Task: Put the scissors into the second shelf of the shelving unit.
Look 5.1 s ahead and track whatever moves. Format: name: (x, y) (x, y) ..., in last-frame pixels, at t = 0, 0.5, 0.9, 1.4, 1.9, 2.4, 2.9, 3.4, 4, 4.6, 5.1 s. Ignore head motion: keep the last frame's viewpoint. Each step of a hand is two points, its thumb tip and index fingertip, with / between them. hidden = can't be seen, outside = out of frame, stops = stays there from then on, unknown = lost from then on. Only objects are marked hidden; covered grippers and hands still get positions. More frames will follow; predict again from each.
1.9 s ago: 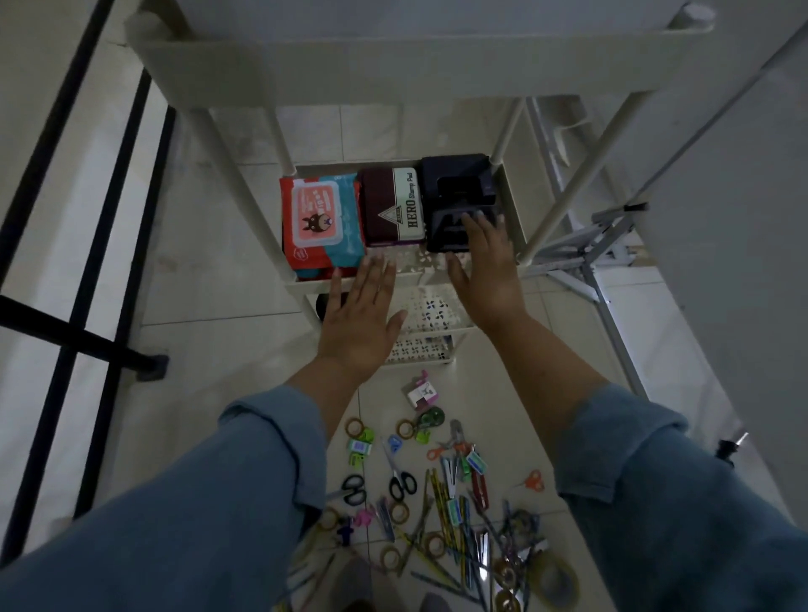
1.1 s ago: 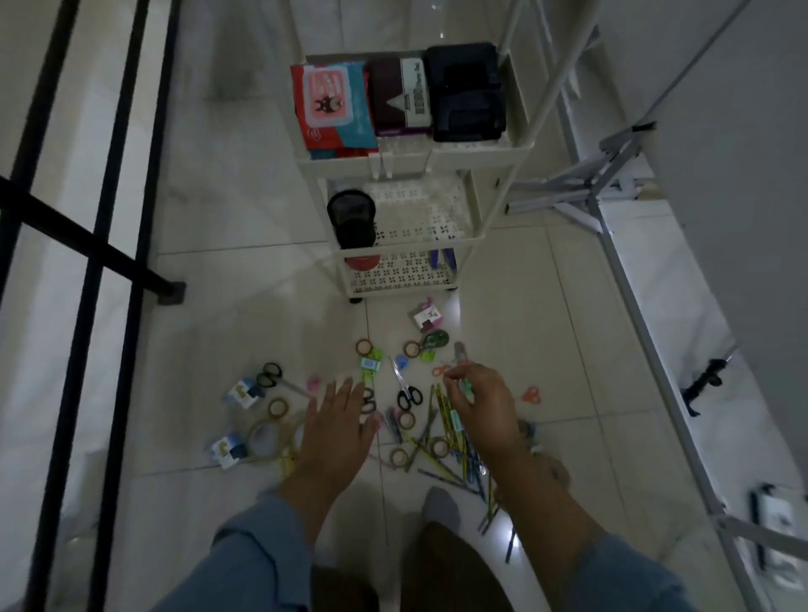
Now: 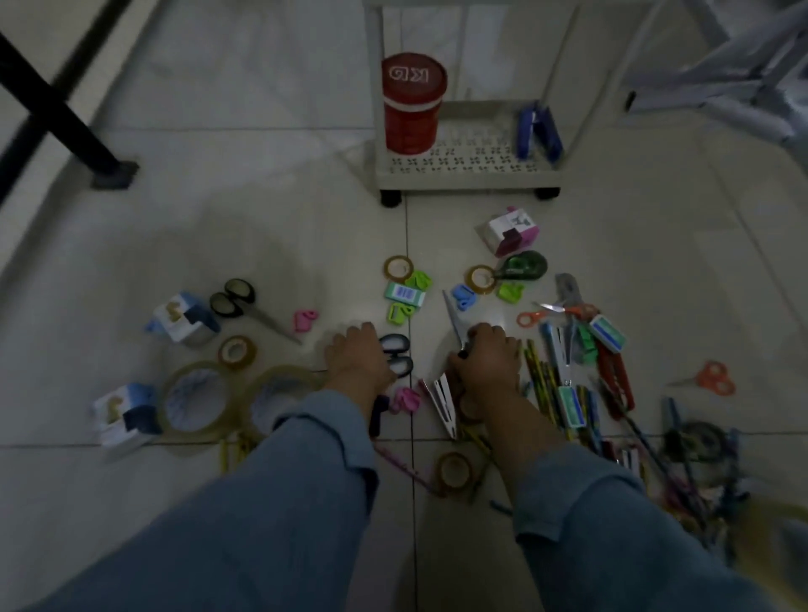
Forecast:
black-handled scissors: (460, 333) (412, 325) (398, 331) (393, 294) (410, 286) (412, 286) (419, 296) (420, 301) (447, 259) hidden hidden
black-handled scissors: (386, 356) (395, 347) (387, 334) (395, 298) (412, 296) (409, 293) (414, 307) (417, 307) (442, 264) hidden hidden
black and green scissors: (249, 308) (249, 308) (249, 308) (249, 307) (244, 313) (393, 286) (406, 304) (414, 305) (436, 267) hidden hidden
left hand: (393, 366)/(369, 332) (386, 353)/(386, 345) (365, 333)/(377, 324) (251, 321)/(272, 309) (280, 300)/(290, 295) (376, 255)/(394, 258) (396, 277)/(401, 275) (414, 270)/(416, 266) (435, 217)/(436, 226) unknown
right hand: (456, 354)/(475, 334) (422, 343)/(417, 325) (389, 349)/(382, 330) (392, 310)/(399, 306) (403, 299)/(414, 306) (403, 290)/(411, 298) (415, 293)/(415, 300) (421, 285)/(414, 306) (452, 236)/(436, 245) unknown

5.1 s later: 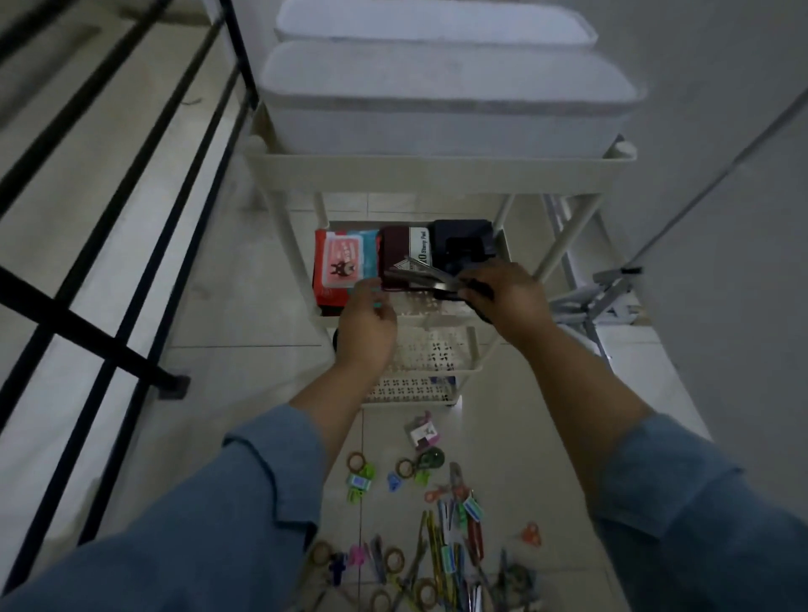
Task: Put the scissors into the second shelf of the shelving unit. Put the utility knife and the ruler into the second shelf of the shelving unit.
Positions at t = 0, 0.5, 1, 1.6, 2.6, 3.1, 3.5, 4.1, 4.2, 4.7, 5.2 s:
black-handled scissors: (448, 281) (449, 298) (459, 303) stops
black-handled scissors: (446, 284) (447, 300) (457, 306) stops
black and green scissors: (443, 285) (445, 301) (454, 307) stops
red utility knife: (475, 534) (475, 534) (475, 534) (475, 534) (475, 534) (475, 534) (475, 534) (475, 528) (475, 528) (493, 532) (487, 532)
left hand: (384, 300)/(378, 282) (419, 302)/(429, 275) (431, 316)/(432, 293) (402, 379)/(402, 356) outside outside outside/(423, 608) (434, 546)/(440, 530) (446, 539)/(454, 521) (466, 532)/(467, 504) (453, 546)/(455, 510)
right hand: (461, 285)/(459, 271) (452, 298)/(447, 287) (493, 301)/(482, 265) (448, 374)/(440, 350) outside outside outside (470, 529)/(483, 527) (471, 531)/(479, 532) (490, 544)/(498, 541) (482, 543)/(489, 537)

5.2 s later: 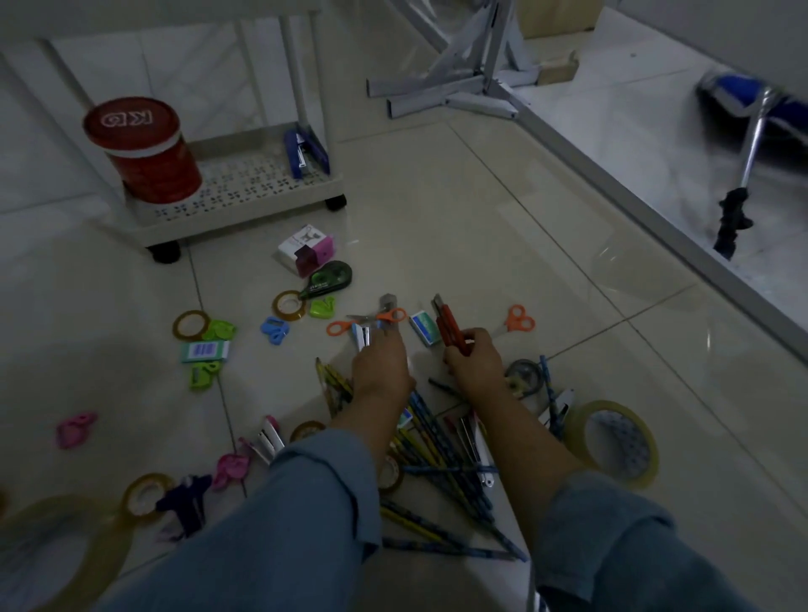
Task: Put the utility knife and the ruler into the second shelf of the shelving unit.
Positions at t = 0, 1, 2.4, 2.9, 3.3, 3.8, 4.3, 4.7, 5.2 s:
red utility knife: (451, 328) (404, 323) hidden outside outside outside outside outside outside
green utility knife: (390, 322) (396, 316) hidden outside outside outside outside outside outside
left hand: (407, 377)/(389, 323) (392, 351)/(376, 319) unknown
right hand: (448, 344)/(457, 336) (387, 330)/(385, 323) unknown

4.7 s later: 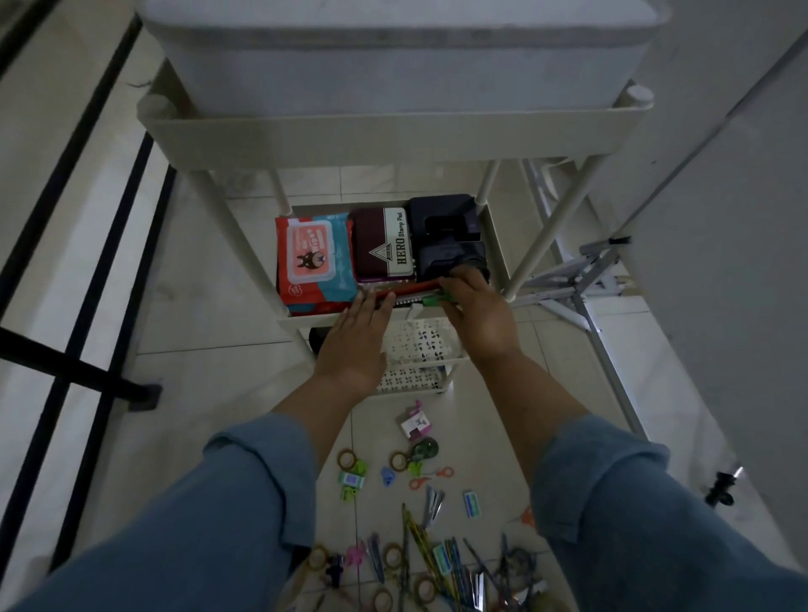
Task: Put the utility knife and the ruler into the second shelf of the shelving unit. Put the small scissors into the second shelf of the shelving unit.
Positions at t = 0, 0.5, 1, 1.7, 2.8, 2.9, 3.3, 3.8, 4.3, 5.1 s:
small orange scissors: (525, 516) (525, 516) (525, 516) (525, 516) (501, 495) (491, 490) (474, 471) (439, 454) (385, 402) (401, 289)
small orange scissors: (432, 477) (432, 477) (432, 477) (432, 477) (439, 480) (446, 490) (448, 486) (416, 464) (374, 409) (398, 293)
left hand: (384, 341)/(387, 281) (385, 344)/(384, 282) (439, 406)/(449, 369) (443, 501)/(441, 481) (428, 481)/(426, 480) (434, 491)/(433, 488) (448, 484)/(447, 475) (416, 460)/(416, 445) (370, 396)/(373, 383) (369, 306)/(365, 294)
right hand: (445, 296)/(442, 278) (453, 333)/(440, 294) (519, 412)/(512, 389) (529, 550)/(530, 538) (493, 498)/(494, 493) (478, 485)/(478, 479) (461, 469)/(455, 483) (425, 448)/(415, 455) (386, 399)/(386, 376) (399, 300)/(397, 286)

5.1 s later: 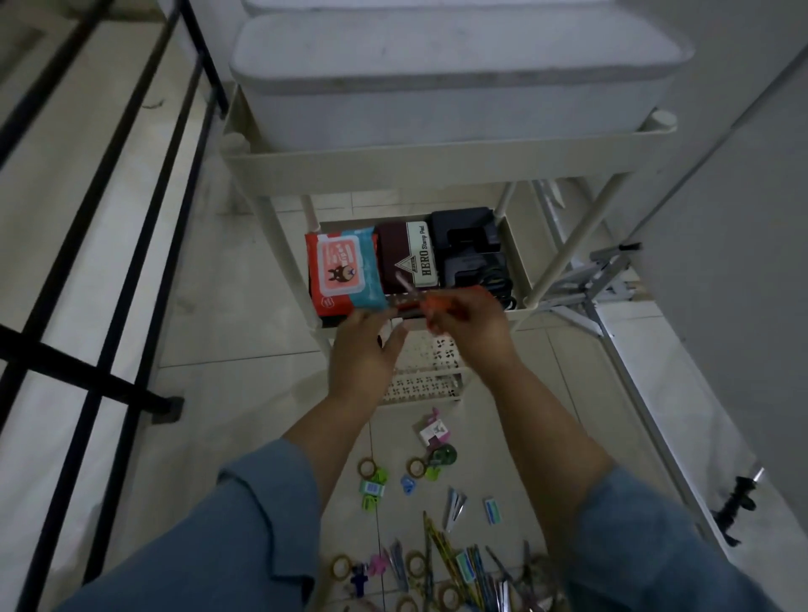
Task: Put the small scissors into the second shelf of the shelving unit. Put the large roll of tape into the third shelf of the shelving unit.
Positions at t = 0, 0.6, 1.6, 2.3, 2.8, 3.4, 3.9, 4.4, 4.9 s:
small orange scissors: (432, 300) (418, 281) (430, 285) stops
small orange scissors: (428, 304) (417, 285) (427, 288) stops
large roll of clear tape: hidden hidden hidden (302, 595) (302, 595) (302, 595) (302, 595) (304, 598) (320, 561)
large roll of clear tape: hidden hidden hidden (254, 606) (254, 606) (254, 606) (255, 607) (256, 608) (265, 586)
left hand: (402, 318)/(397, 306) (390, 358)/(364, 303) (393, 372)/(381, 321) (429, 594)/(417, 544) outside/(391, 598) outside/(318, 606) (276, 563)/(274, 551) (278, 567)/(258, 544) (291, 580)/(262, 545)
right hand: (430, 311)/(427, 298) (425, 284)/(419, 282) (454, 324)/(444, 306) (495, 579)/(484, 563) outside/(466, 609) outside outside/(316, 579) (307, 611)/(293, 552) (321, 576)/(320, 518)

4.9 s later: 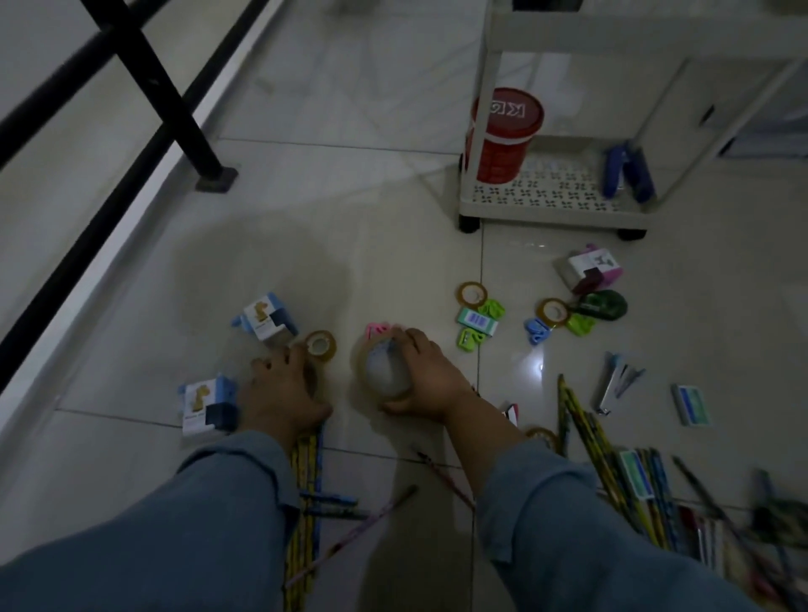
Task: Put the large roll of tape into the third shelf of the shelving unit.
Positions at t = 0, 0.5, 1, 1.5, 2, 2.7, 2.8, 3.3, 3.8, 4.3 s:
large roll of clear tape: (388, 367) (457, 308) (500, 279) (585, 238) outside outside outside outside stops
large roll of clear tape: (293, 386) (374, 295) (406, 218) (499, 168) outside outside outside outside outside outside
left hand: (333, 403)/(300, 343) (397, 319)/(390, 262) (435, 261)/(437, 203) (525, 227)/(529, 146) (686, 86)/outside outside outside outside outside outside
right hand: (381, 404)/(394, 324) (433, 332)/(482, 276) (466, 294)/(545, 260) (531, 248)/(625, 224) (767, 22)/outside outside outside outside (740, 11)/(710, 34) (732, 14)/(707, 35)

